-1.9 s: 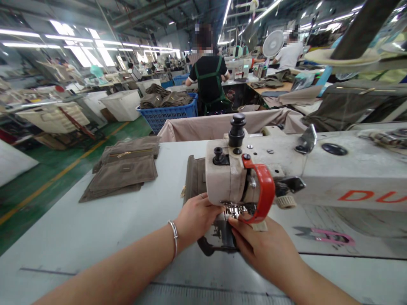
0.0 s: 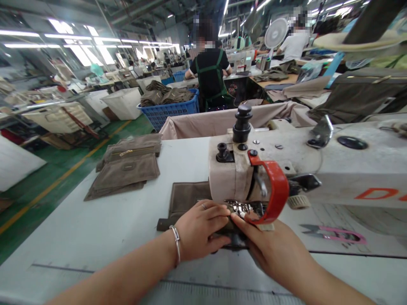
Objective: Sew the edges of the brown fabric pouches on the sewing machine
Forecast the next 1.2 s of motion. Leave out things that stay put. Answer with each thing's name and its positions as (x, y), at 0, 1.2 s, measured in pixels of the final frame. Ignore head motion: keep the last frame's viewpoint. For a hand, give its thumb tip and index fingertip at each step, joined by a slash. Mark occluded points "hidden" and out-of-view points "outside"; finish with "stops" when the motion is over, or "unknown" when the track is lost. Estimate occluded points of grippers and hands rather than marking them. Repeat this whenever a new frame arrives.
left hand: (228, 237)/(231, 224) (231, 216)/(235, 216)
right hand: (251, 235)/(233, 216) (245, 223)/(235, 218)

